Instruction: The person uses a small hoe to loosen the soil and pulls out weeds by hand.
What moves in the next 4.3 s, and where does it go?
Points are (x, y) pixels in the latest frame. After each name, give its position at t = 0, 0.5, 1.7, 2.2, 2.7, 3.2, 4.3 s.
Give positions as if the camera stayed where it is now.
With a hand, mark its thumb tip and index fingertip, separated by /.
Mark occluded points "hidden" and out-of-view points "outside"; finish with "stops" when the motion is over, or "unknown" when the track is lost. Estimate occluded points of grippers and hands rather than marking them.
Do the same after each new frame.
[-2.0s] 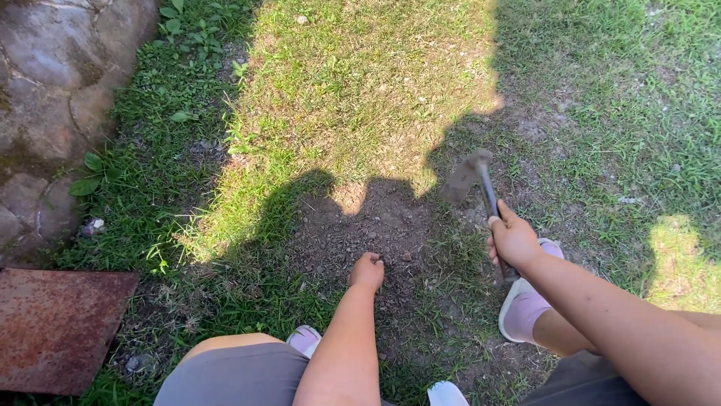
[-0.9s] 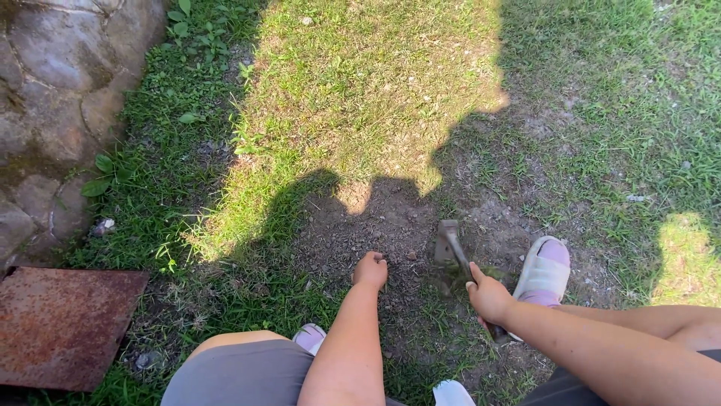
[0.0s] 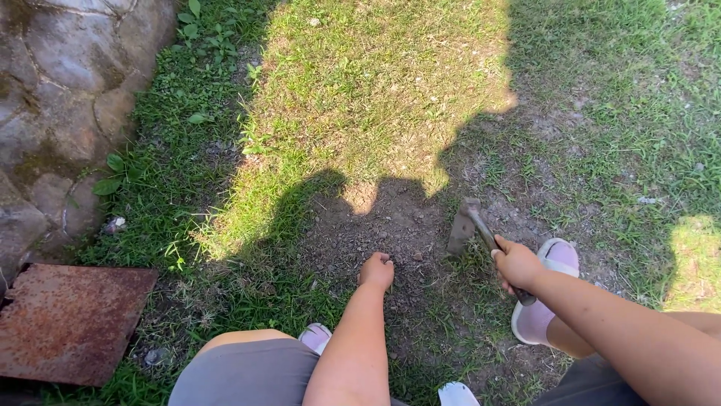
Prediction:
small hand hoe: (482, 231) (472, 242) (473, 194) (471, 240) (467, 269) (485, 183) (475, 184)
clump of grassy weeds: (471, 267) (471, 267) (471, 267) (471, 267) (474, 305) (473, 283) (473, 283)
left hand: (389, 263)/(385, 259) (386, 263)/(382, 259) (386, 266)/(381, 262) (387, 265)/(383, 261) (385, 267)/(381, 262) (414, 281)/(410, 263) (476, 286)/(484, 255)
right hand: (495, 252)/(497, 232) (487, 276)/(488, 253) (486, 236)/(490, 210) (496, 267)/(489, 245) (494, 293)/(484, 273) (494, 206)/(496, 186) (496, 198)/(490, 193)

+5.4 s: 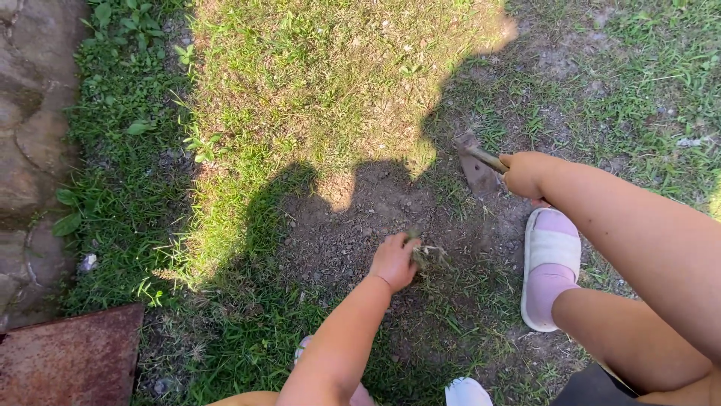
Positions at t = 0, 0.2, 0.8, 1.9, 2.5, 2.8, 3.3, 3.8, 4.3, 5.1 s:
clump of grassy weeds: (420, 250) (438, 282) (438, 257) (391, 233) (440, 269) (445, 269) (438, 250) (460, 284) (387, 250) (317, 250)
left hand: (415, 265)/(419, 241) (429, 293)/(441, 266) (414, 261)/(431, 245) (384, 242)/(387, 229) (427, 277)/(434, 269) (425, 268)/(434, 259) (426, 249)/(434, 240) (451, 282)/(460, 276) (371, 256)/(379, 243) (309, 259)/(310, 253)

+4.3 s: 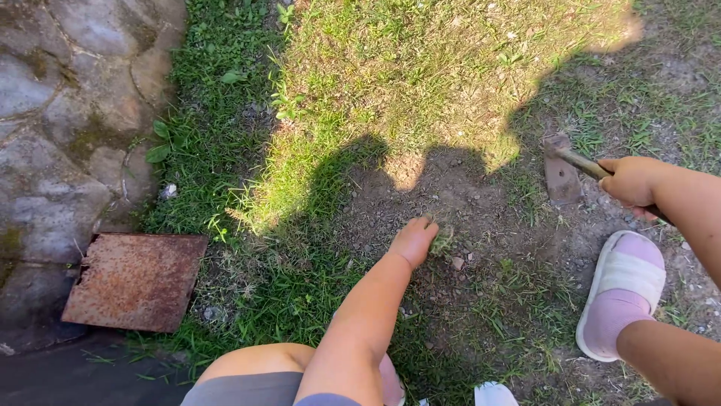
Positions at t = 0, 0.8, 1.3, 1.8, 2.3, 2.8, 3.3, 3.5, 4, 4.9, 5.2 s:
small hand hoe: (576, 164) (574, 161) (521, 184) (467, 251) (470, 240) (502, 249) (474, 236) (489, 254) (460, 257) (469, 255) (436, 226)
clump of grassy weeds: (439, 238) (371, 223) hidden hidden hidden hidden hidden hidden hidden hidden hidden
left hand: (423, 240)/(434, 230) (364, 229)/(365, 224) (369, 260)/(356, 243) (374, 244)/(366, 233) (375, 243)/(369, 231) (381, 242)/(374, 230) (383, 240)/(377, 229) (385, 240)/(379, 228) stops
right hand: (605, 185)/(595, 162) (607, 182)/(594, 163) (554, 220)/(546, 197) (506, 282)/(494, 254) (508, 274)/(497, 248) (546, 282)/(536, 258) (513, 283)/(507, 245) (539, 302)/(527, 260) (510, 309)/(492, 267) (512, 298)/(493, 258) (484, 283)/(471, 242)

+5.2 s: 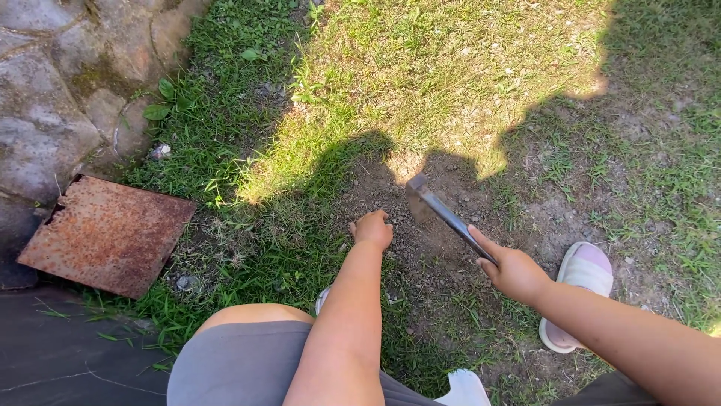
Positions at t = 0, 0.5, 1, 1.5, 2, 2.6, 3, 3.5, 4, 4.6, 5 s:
small hand hoe: (445, 214) (447, 225) (441, 261) (452, 257) (429, 253) (472, 216) (478, 220) (482, 227) (476, 247) (488, 257) (468, 260)
left hand: (390, 227)/(385, 217) (382, 218)/(379, 208) (371, 212)/(366, 198) (369, 214)/(365, 200) (367, 211)/(364, 198) (371, 212)/(368, 199) (374, 212)/(372, 200) (376, 213)/(373, 200) (391, 217)/(390, 207) (393, 220)/(393, 213) (394, 223)/(394, 215)
right hand: (483, 268)/(475, 231) (486, 270)/(472, 233) (488, 294)/(465, 262) (499, 293)/(478, 261) (472, 286)/(453, 255) (497, 264)/(493, 227) (505, 263)/(505, 231) (503, 272)/(506, 238) (502, 290)/(499, 257) (508, 293)/(505, 262) (495, 300)/(492, 264)

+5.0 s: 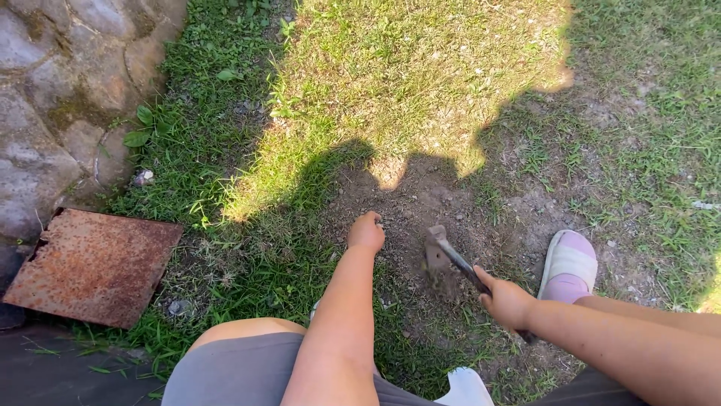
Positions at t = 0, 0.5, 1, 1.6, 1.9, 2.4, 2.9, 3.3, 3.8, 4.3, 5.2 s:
small hand hoe: (453, 256) (448, 216) (452, 219) (446, 225) (464, 268) (496, 183) (509, 181) stops
left hand: (378, 226)/(377, 218) (378, 224)/(377, 217) (378, 224)/(376, 217) (378, 225)/(376, 218) (381, 226)/(380, 218) (439, 269)/(419, 263) (444, 313)/(442, 311) (444, 269)/(435, 260) (467, 312)/(477, 283) (441, 257)/(448, 249) (451, 313)/(467, 312)
right hand: (482, 294)/(476, 258) (474, 272)/(472, 236) (482, 272)/(477, 236) (478, 276)/(472, 239) (504, 305)/(490, 272) (514, 224)/(518, 195) (531, 213)/(524, 201) (525, 207)/(517, 196) (518, 207)/(516, 196) stops

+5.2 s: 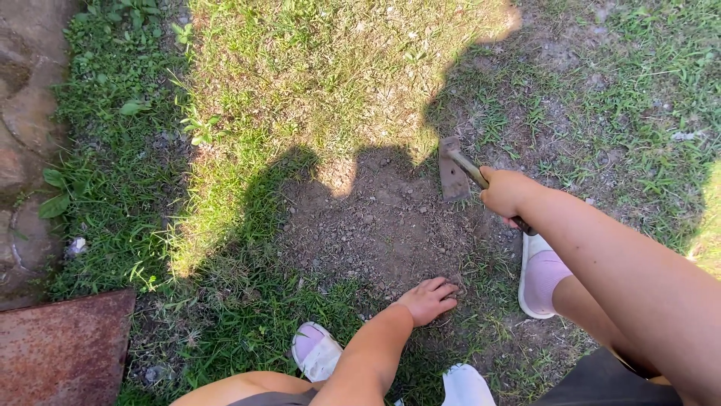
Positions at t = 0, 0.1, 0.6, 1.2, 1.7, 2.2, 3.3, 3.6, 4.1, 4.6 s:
small hand hoe: (464, 166) (465, 167) (464, 168) (461, 167) (469, 178) (458, 181) (456, 162) (441, 114) (431, 151) (462, 179)
left hand: (439, 309)/(455, 304) (441, 301)/(454, 296) (463, 275)/(469, 271) (438, 248)/(447, 234) (332, 268)/(336, 255) (394, 278)/(381, 257) (406, 270)/(399, 259) (408, 267)/(400, 256) stops
right hand: (484, 195)/(480, 180) (485, 195)/(481, 183) (485, 196)/(479, 173) (484, 197)/(477, 175) (495, 205)/(485, 187) (477, 210)/(473, 191) (483, 198)/(481, 167) (464, 175)/(469, 136) (457, 195)/(457, 160) (494, 214)/(485, 181)

